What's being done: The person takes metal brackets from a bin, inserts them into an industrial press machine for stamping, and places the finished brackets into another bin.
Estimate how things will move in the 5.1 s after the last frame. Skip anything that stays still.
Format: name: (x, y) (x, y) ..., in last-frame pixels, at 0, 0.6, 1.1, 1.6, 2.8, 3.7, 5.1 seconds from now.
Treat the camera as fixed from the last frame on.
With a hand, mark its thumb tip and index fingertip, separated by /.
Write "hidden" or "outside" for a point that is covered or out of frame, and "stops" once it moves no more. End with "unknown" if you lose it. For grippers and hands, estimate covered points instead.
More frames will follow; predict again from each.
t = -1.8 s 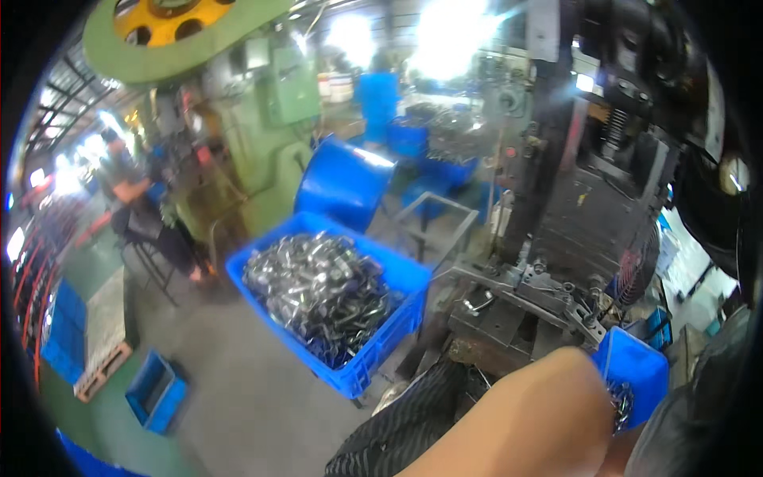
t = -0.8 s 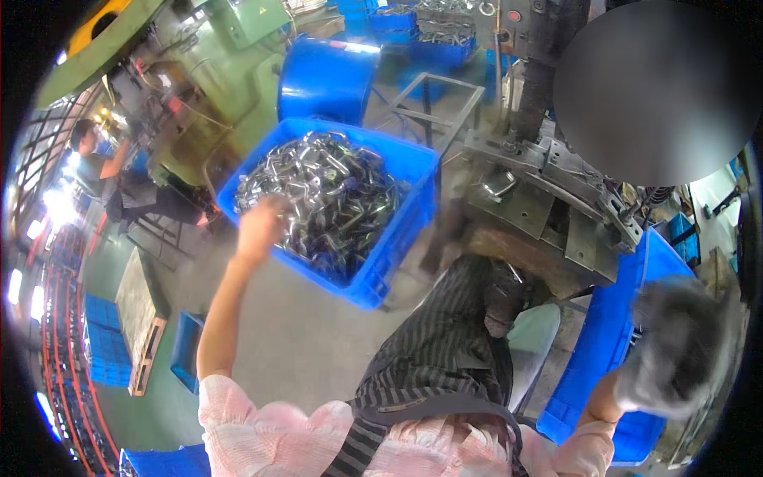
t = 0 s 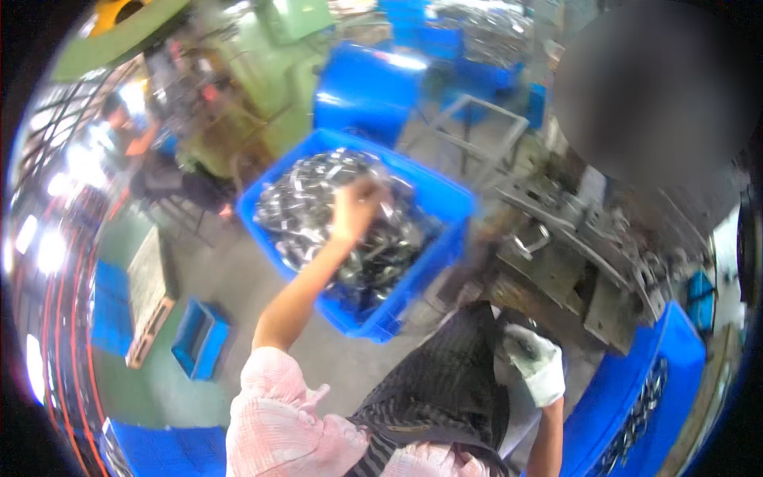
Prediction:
bent metal bracket: (374, 197) (474, 257) (497, 355) (608, 272) (596, 275) hidden hidden
bent metal bracket: hidden hidden hidden hidden (348, 192) (513, 297) (650, 310)
left hand: (381, 193)/(378, 189) (482, 238)/(482, 235) (515, 329)/(530, 319) (332, 246)/(338, 230) (351, 185)/(349, 188) (499, 260)/(500, 260) (367, 206)/(363, 203)
right hand: (508, 346)/(509, 332) (519, 334)/(522, 314) (494, 360)/(497, 345) (604, 293)/(599, 289) (590, 275)/(591, 273) (510, 352)/(515, 330) (643, 323)/(644, 318)

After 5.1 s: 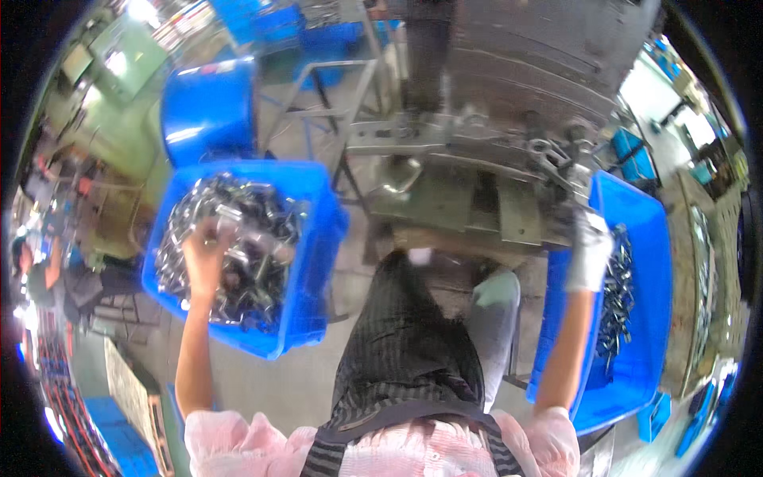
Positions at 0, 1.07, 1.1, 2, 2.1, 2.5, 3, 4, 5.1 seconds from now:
bent metal bracket: (244, 234) (519, 180) (517, 179) (498, 175) (530, 185) hidden hidden hidden hidden
bent metal bracket: hidden hidden hidden (246, 228) (283, 221) (381, 227) (485, 224) (501, 166) hidden
bent metal bracket: hidden hidden hidden hidden hidden hidden hidden (293, 223) (456, 333)
left hand: (228, 229)/(224, 228) (267, 286)/(264, 275) (262, 301)/(259, 289) (227, 236)/(230, 233) (271, 228)/(273, 227) (364, 224)/(371, 231) (387, 310)/(405, 284) (289, 226)/(291, 211) (479, 335)/(487, 338)
right hand: (574, 213)/(574, 208) (507, 202)/(503, 203) (507, 195)/(503, 197) (487, 184)/(486, 190) (522, 197)/(522, 193) (554, 269)/(568, 239) (459, 270)/(462, 251) (492, 189)/(494, 178) (510, 334)/(509, 265)

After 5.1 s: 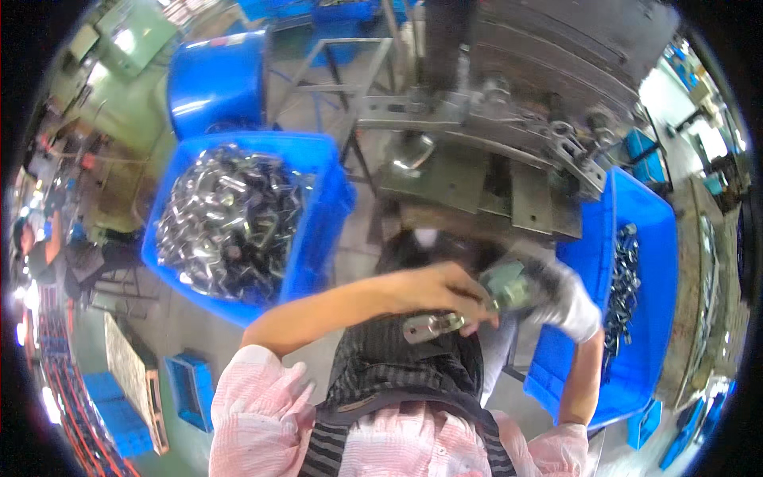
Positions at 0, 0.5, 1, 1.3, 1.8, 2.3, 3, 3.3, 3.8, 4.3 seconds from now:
bent metal bracket: (459, 317) (509, 177) (514, 150) (515, 156) (589, 180) hidden hidden hidden hidden hidden
bent metal bracket: hidden hidden (247, 195) (312, 193) (404, 205) (494, 199) (514, 155) (516, 160) (609, 201) hidden
bent metal bracket: hidden hidden hidden hidden hidden hidden hidden hidden (347, 204) (466, 276)
left hand: (483, 321)/(490, 324) (255, 223)/(250, 207) (243, 211)/(237, 201) (296, 191)/(300, 179) (384, 202)/(392, 182) (465, 246)/(476, 212) (278, 209)/(273, 210) (271, 207)/(270, 203) (313, 244)/(315, 234) (398, 303)/(418, 297)
right hand: (515, 321)/(518, 249) (523, 204)/(516, 198) (505, 163)/(506, 156) (504, 167)/(505, 163) (588, 197)/(592, 179) (494, 212)/(484, 195) (502, 169)/(503, 165) (505, 169)/(505, 167) (602, 211)/(603, 206) (484, 272)/(471, 246)

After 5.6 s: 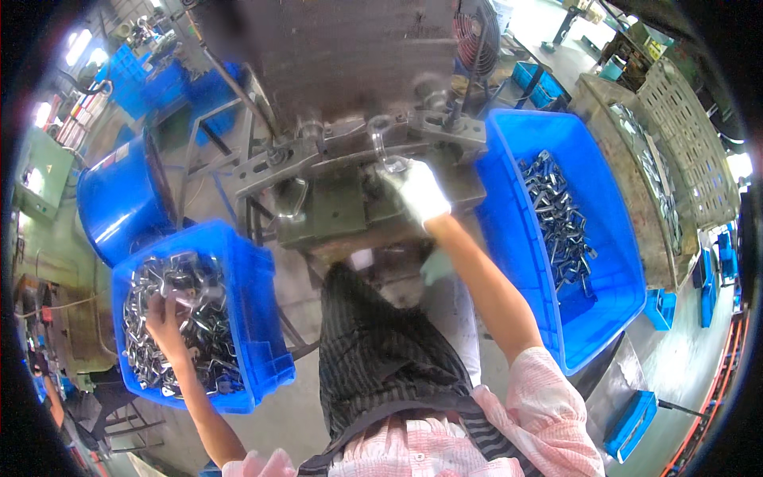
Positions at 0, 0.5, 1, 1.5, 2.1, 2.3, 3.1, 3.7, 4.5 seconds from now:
bent metal bracket: (385, 157) (541, 166) hidden hidden hidden hidden hidden hidden hidden
bent metal bracket: (179, 298) (287, 258) (308, 224) (390, 153) (389, 155) (391, 161) hidden hidden hidden
bent metal bracket: hidden hidden hidden hidden hidden hidden (223, 269) (381, 154) (390, 156)
left hand: (171, 295)/(170, 289) (268, 254)/(275, 246) (310, 291)/(310, 258) (214, 293)/(209, 280) (233, 317)/(232, 312) (232, 317)/(233, 313) (204, 271)/(198, 257) (233, 314)/(233, 319) (221, 328)/(222, 327)
right hand: (374, 172)/(381, 174) (499, 199)/(500, 161) (320, 261)/(315, 232) (390, 169)/(390, 166) (386, 169)/(384, 165) (386, 169)/(384, 164) (401, 264)/(396, 232) (381, 171)/(376, 169) (387, 168)/(383, 164)

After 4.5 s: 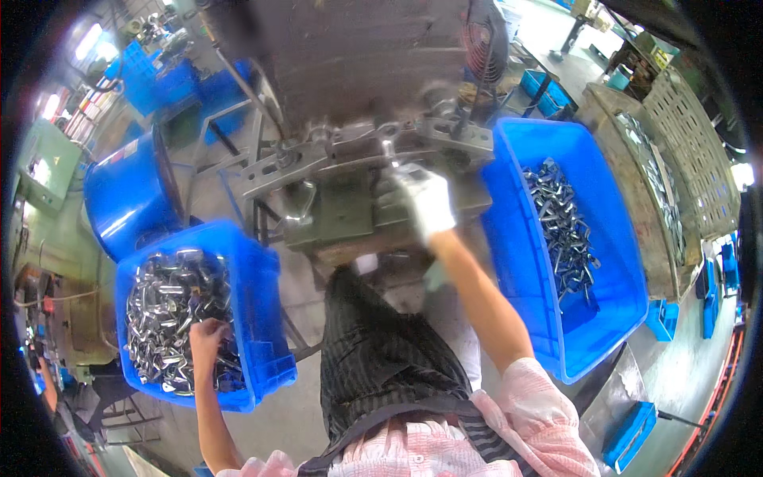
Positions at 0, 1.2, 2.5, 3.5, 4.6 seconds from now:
bent metal bracket: (222, 333) (397, 161) hidden hidden hidden
bent metal bracket: hidden hidden (326, 278) (387, 160) hidden
left hand: (223, 330)/(223, 329) (241, 352)/(241, 346) (324, 299)/(334, 300) (218, 306)/(214, 302) (315, 287)/(308, 268)
right hand: (391, 176)/(387, 172) (395, 177)/(392, 176) (416, 285)/(382, 265) (378, 171)/(390, 164) (478, 249)/(487, 199)

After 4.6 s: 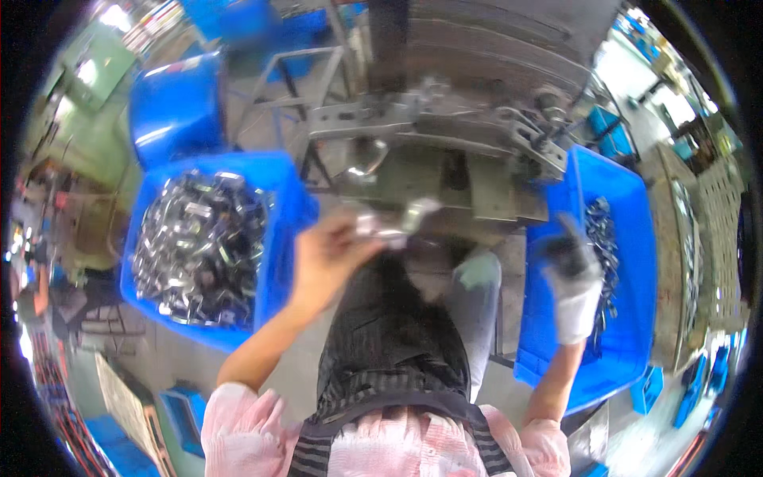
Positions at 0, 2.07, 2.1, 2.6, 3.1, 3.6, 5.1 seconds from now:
bent metal bracket: hidden (451, 220) (454, 210) (477, 145) (480, 151) (524, 166) hidden
bent metal bracket: hidden hidden hidden hidden hidden (276, 222) (478, 146)
left hand: (374, 245)/(372, 224) (410, 252)/(418, 225) (426, 260)/(436, 230) (262, 224)/(261, 217) (257, 220)/(255, 215) (264, 227)/(269, 215) (269, 229)/(271, 235)
right hand: (539, 259)/(562, 216) (436, 247)/(449, 205) (431, 233)/(440, 199) (471, 160)/(470, 155) (471, 162)/(467, 158) (516, 181)/(522, 175) (467, 170)/(472, 163)

